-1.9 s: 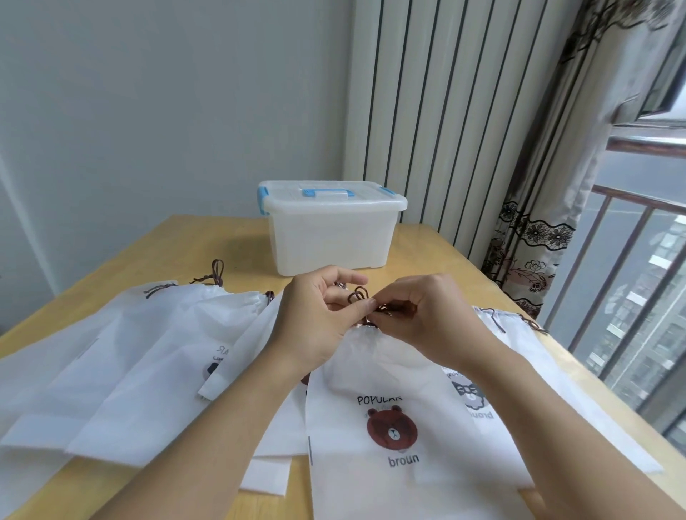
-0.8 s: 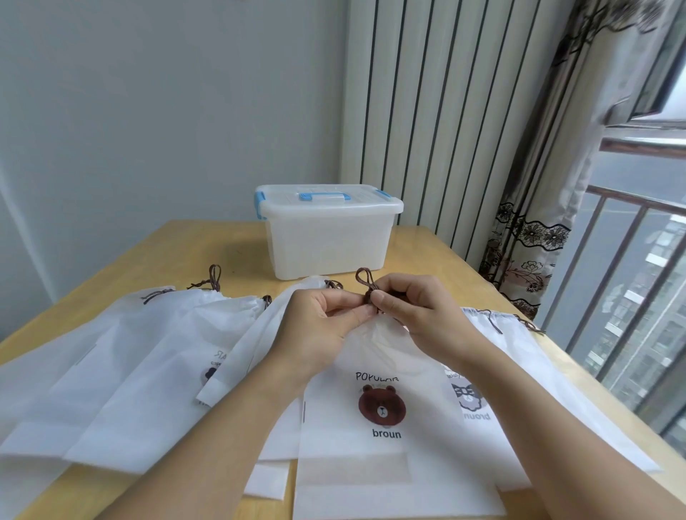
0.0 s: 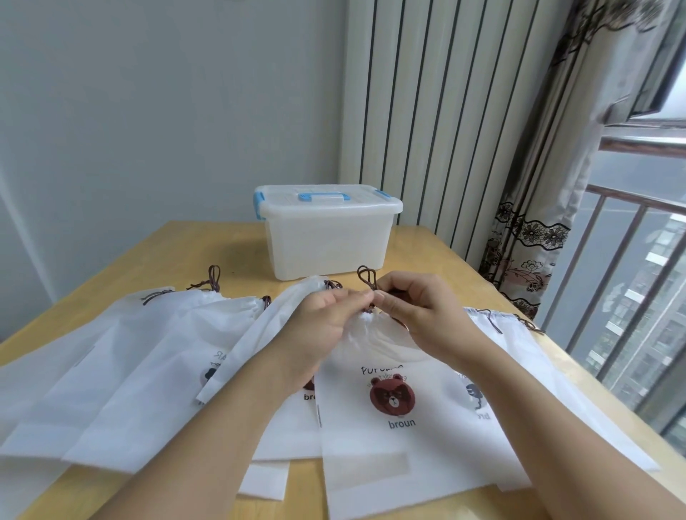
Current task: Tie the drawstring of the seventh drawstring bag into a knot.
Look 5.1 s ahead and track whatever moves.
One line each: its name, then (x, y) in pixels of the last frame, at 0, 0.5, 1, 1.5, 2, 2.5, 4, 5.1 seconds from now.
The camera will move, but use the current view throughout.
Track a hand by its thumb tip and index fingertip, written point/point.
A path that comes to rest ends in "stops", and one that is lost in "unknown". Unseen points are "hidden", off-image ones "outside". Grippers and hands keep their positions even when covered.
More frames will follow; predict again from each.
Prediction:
white drawstring bag with brown bear print: (392, 399) (395, 401) (408, 368) (393, 372) (378, 402) (376, 404) (396, 424) (377, 419)
left hand: (370, 294)/(379, 311) (371, 294)/(383, 306) (370, 301)/(372, 292) (347, 306)/(353, 309) (345, 293)/(339, 315) (370, 306)/(376, 287) (364, 292)/(373, 303) (363, 292)/(368, 291)
right hand: (372, 292)/(374, 309) (371, 293)/(371, 300) (382, 287)/(381, 294) (377, 296)/(376, 300) (381, 286)/(384, 301) (373, 296)/(372, 311) (372, 293)/(369, 302) (385, 296)/(374, 298)

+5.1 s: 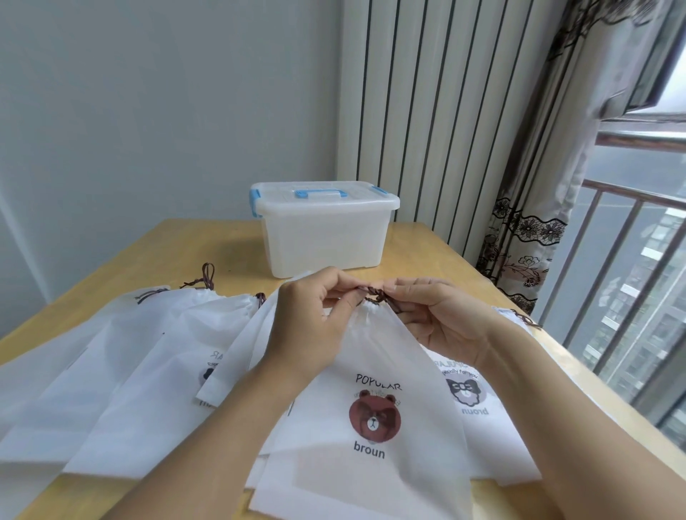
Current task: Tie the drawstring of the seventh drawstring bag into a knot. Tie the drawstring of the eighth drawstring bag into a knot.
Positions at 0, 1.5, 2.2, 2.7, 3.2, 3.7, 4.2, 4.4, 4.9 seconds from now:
white drawstring bag with brown bear print: (375, 416) (264, 403) stops
white drawstring bag with black bow print: (466, 389) (464, 387) (361, 409) (358, 392) (360, 377) (364, 382) (370, 414) stops
left hand: (361, 288)/(366, 287) (372, 330)/(394, 322) (352, 289)/(342, 286) (265, 249)/(259, 269) (228, 238)/(246, 267) (207, 221)/(226, 248) (398, 309)/(403, 270) (389, 295)/(405, 294) (369, 271)/(393, 275)
right hand: (382, 293)/(372, 295) (444, 300)/(441, 293) (382, 301)/(394, 304) (436, 261)/(463, 281) (463, 245)/(472, 274) (478, 231)/(493, 262) (390, 273)/(376, 243) (382, 278)/(356, 254) (391, 270)/(379, 268)

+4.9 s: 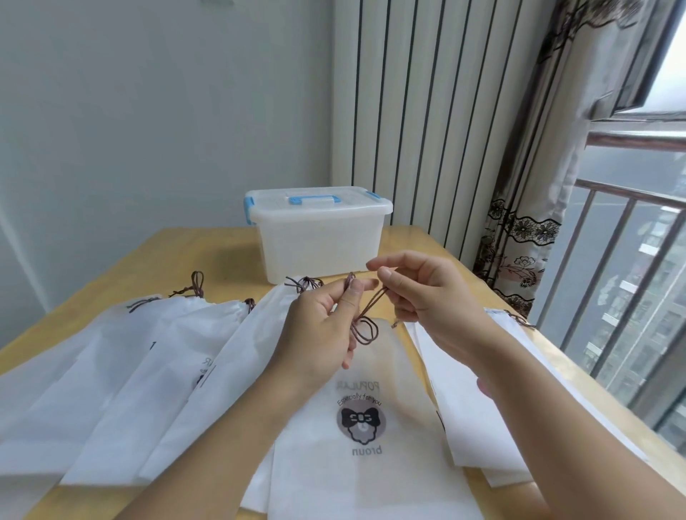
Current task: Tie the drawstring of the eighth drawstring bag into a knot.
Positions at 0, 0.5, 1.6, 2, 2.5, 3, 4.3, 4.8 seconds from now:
white drawstring bag with black bow print: (361, 420) (367, 427) (366, 427) (369, 429) (375, 427) (360, 453) (407, 447) (383, 468)
left hand: (358, 276)/(383, 279) (344, 280)/(375, 287) (332, 254)/(371, 271) (299, 254)/(298, 272) (357, 321)/(336, 327) (370, 302)/(350, 337) (363, 293)/(389, 307) (366, 299)/(384, 309)
right hand: (381, 274)/(370, 273) (389, 267)/(381, 265) (387, 262)/(387, 270) (396, 268)/(397, 261) (381, 342)/(392, 329) (364, 331)/(395, 351) (380, 278)/(375, 300) (378, 279)/(381, 300)

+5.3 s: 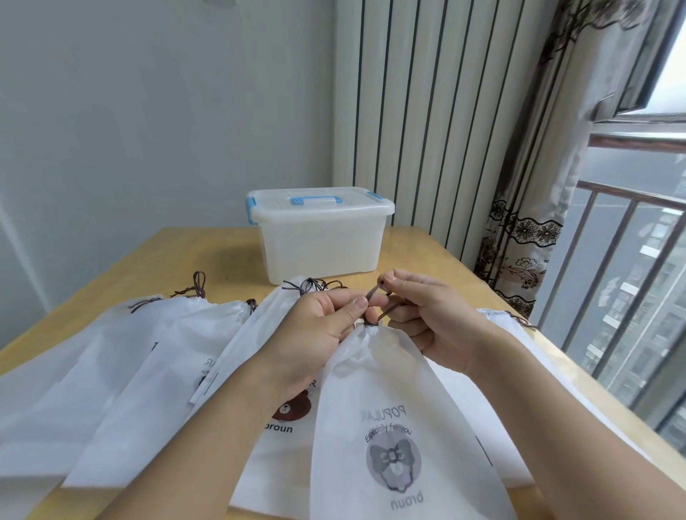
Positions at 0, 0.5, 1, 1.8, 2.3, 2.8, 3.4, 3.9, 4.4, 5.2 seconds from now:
white drawstring bag with black bow print: (393, 459) (383, 447) (393, 457) (405, 430) (398, 414) (391, 403) (410, 422) (403, 441) (358, 466) (368, 464)
left hand: (365, 301)/(385, 310) (362, 302)/(377, 299) (356, 296)/(373, 319) (344, 284)/(364, 309) (350, 291)/(356, 300) (350, 295)/(352, 291) (351, 291)/(352, 282) (357, 297)/(360, 288) (362, 309)/(368, 298) (357, 311)/(365, 303)
right hand: (383, 280)/(385, 293) (389, 288)/(378, 276) (369, 290)/(364, 290) (358, 307)/(363, 327) (371, 314)/(361, 313) (372, 317)/(368, 318) (365, 305)/(361, 310) (356, 308)/(365, 308) (353, 318)/(351, 301) (350, 323)/(347, 309)

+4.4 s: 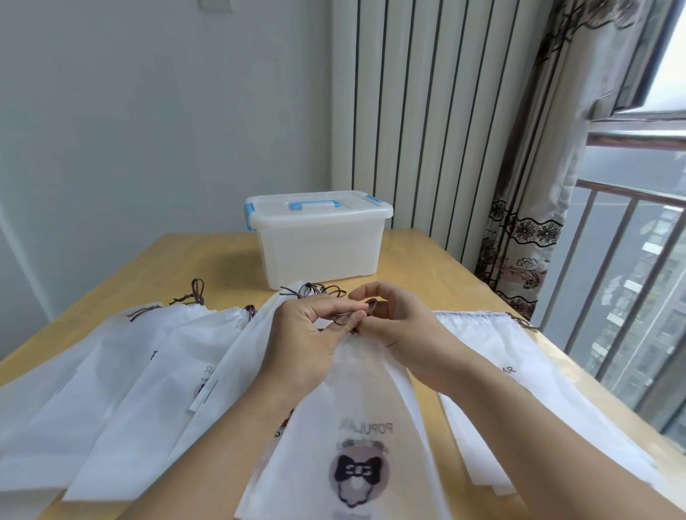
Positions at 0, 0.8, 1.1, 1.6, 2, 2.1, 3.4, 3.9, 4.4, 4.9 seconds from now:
white drawstring bag with black bow print: (359, 473) (369, 471) (380, 475) (368, 471) (395, 467) (393, 469) (389, 459) (367, 465) (381, 454) (382, 478)
right hand: (352, 323)/(350, 306) (349, 328)/(346, 314) (352, 326)/(341, 319) (351, 337)/(346, 316) (355, 318)/(344, 310) (357, 322)/(340, 312) (372, 297)/(372, 302) (356, 319)/(366, 313) (361, 314)/(367, 319) (364, 318)/(361, 326)

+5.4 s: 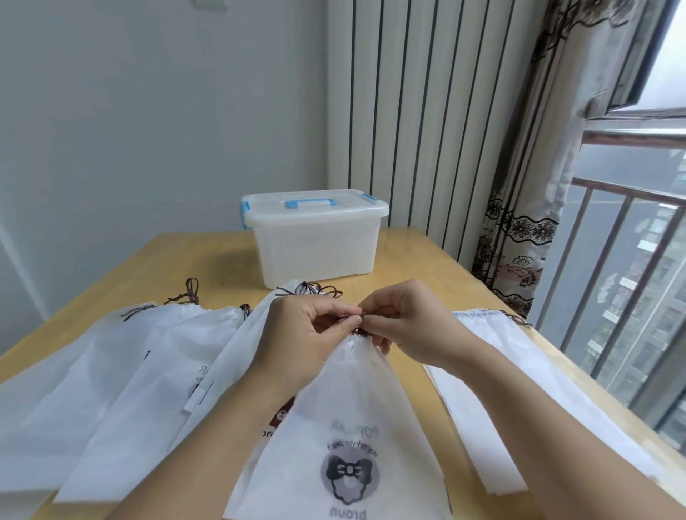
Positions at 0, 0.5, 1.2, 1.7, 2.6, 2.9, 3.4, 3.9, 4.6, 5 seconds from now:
white drawstring bag with black bow print: (349, 473) (350, 463) (357, 461) (361, 458) (356, 463) (351, 466) (348, 466) (352, 470) (351, 462) (341, 466)
left hand: (356, 319)/(362, 311) (346, 309)/(351, 298) (346, 306)/(348, 297) (349, 309)/(353, 297) (348, 308)/(358, 299) (353, 316)/(360, 305) (355, 313)/(360, 302) (353, 313)/(361, 302) (350, 314)/(358, 303) (351, 316)/(361, 309)
right hand: (364, 321)/(356, 327) (364, 313)/(364, 318) (356, 317)/(336, 322) (366, 304)/(367, 309) (349, 327)/(359, 315) (353, 319)/(368, 311) (355, 324)/(382, 313) (358, 312)/(377, 307) (365, 300)/(362, 306) (352, 309)/(351, 307)

